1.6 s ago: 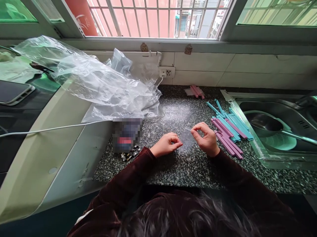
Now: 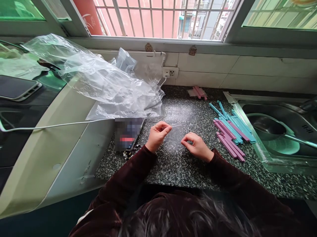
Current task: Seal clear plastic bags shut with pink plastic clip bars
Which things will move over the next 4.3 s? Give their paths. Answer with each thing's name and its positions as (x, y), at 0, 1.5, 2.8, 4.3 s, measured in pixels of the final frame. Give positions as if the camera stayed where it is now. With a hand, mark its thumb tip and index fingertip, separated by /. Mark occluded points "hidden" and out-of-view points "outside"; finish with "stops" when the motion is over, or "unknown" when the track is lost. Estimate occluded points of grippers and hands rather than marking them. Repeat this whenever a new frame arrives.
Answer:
small clear plastic bag: (174, 135) (173, 135) (173, 133) (172, 141)
pink hinged clip bar: (238, 130) (241, 132) (186, 124) (176, 132)
left hand: (173, 127)/(170, 131) (172, 129)/(173, 128) (172, 128)/(173, 129) (174, 126)/(174, 136)
right hand: (182, 141)/(183, 145) (247, 139)/(248, 137) (194, 128)/(194, 128) (186, 136)/(186, 135)

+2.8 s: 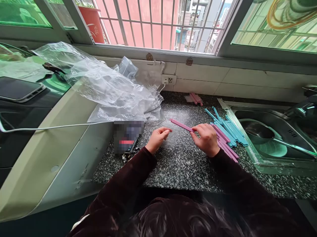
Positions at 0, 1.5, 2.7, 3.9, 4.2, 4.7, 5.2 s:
small clear plastic bag: (171, 136) (171, 144) stops
pink hinged clip bar: (184, 127) (176, 134) (181, 134) (178, 135) stops
left hand: (171, 131)/(172, 132) (173, 129)/(173, 139) (176, 136)/(176, 138) (173, 129)/(170, 139) stops
right hand: (191, 131)/(192, 131) (184, 139)/(184, 138) (183, 138)/(184, 137) (182, 138)/(180, 136) stops

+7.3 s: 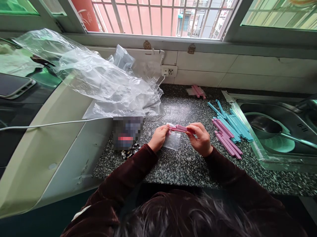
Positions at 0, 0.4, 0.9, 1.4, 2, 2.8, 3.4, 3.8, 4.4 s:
small clear plastic bag: (172, 138) (172, 137) (171, 136) (169, 134) (167, 133) (165, 131) (165, 132) (165, 132) (168, 134)
pink hinged clip bar: (181, 129) (182, 129) (182, 128) (185, 128) (189, 127) (188, 126) (188, 125) (188, 125) (190, 130)
left hand: (171, 122)/(169, 133) (169, 122)/(168, 132) (168, 121)/(170, 129) (166, 120)/(167, 128) (165, 118)/(167, 126) (162, 118)/(164, 125) (161, 118)/(163, 125) (162, 118)/(164, 125) (165, 120)/(167, 127)
right hand: (187, 132)/(185, 128) (190, 130)/(188, 126) (193, 129)/(192, 126) (196, 129)/(198, 125) (199, 129)/(200, 126) (201, 127)/(203, 125) (201, 127)/(203, 124) (196, 129)/(199, 126) (186, 132)/(188, 128)

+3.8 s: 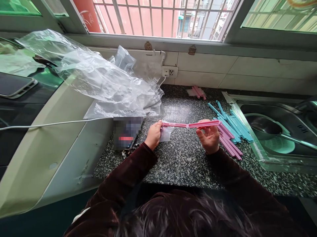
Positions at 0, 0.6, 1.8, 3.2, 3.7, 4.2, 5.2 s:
small clear plastic bag: (166, 132) (169, 134) (174, 140) (174, 136) (173, 135) (171, 133) (174, 136)
pink hinged clip bar: (188, 126) (191, 130) (195, 127) (189, 133) (188, 130) (185, 128) (181, 130)
left hand: (163, 118)/(165, 126) (166, 120)/(167, 128) (176, 131)/(177, 130) (174, 128)/(172, 132) (173, 128)/(170, 130) (170, 126)/(166, 128) (174, 129)/(171, 133)
right hand: (197, 130)/(199, 126) (187, 133)/(189, 128) (192, 128)/(193, 126) (186, 134)/(187, 132) (186, 134)/(188, 129) (193, 131)/(194, 128) (191, 133)/(192, 132)

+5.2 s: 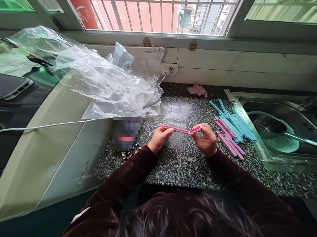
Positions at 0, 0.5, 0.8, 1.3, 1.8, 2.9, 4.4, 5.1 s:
small clear plastic bag: (174, 136) (176, 136) (176, 136) (175, 137) (175, 140) (174, 142) (177, 141) (178, 141)
left hand: (174, 128)/(172, 133) (175, 129)/(172, 135) (177, 130)/(174, 135) (179, 132)/(174, 137) (178, 130)/(173, 137) (180, 135)/(177, 137) (180, 134)/(176, 135) (180, 133)/(177, 134)
right hand: (192, 133)/(193, 132) (190, 134)/(189, 131) (188, 135)/(187, 133) (186, 136)/(184, 133) (183, 135)/(182, 134) (182, 136)/(182, 136) (182, 137)/(183, 137) (185, 134)/(184, 134)

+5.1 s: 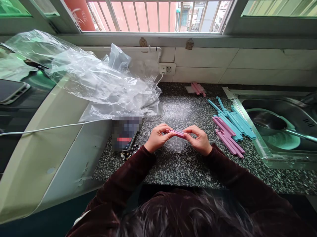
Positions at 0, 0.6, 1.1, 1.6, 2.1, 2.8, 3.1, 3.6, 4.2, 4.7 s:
small clear plastic bag: (176, 141) (177, 142) (177, 142) (179, 139) (178, 138) (182, 136) (183, 135) (179, 138) (176, 134) (174, 133)
pink hinged clip bar: (178, 134) (179, 134) (178, 134) (179, 131) (178, 130) (184, 128) (185, 127) (179, 131) (176, 125) (173, 124)
left hand: (177, 133)/(175, 134) (176, 135)/(173, 133) (176, 134)/(171, 135) (174, 130)/(171, 133) (172, 129)/(169, 132) (178, 138)/(173, 141) (177, 138)/(172, 142) (177, 136)/(174, 131) (171, 126)/(168, 128) (169, 125)/(167, 127)
right hand: (183, 134)/(183, 133) (182, 136)/(183, 137) (182, 136)/(183, 136) (183, 134)/(186, 135) (185, 133)/(187, 135) (187, 130)/(189, 132) (188, 129)/(190, 131) (184, 133)/(185, 134) (181, 135)/(183, 138) (181, 135)/(182, 137)

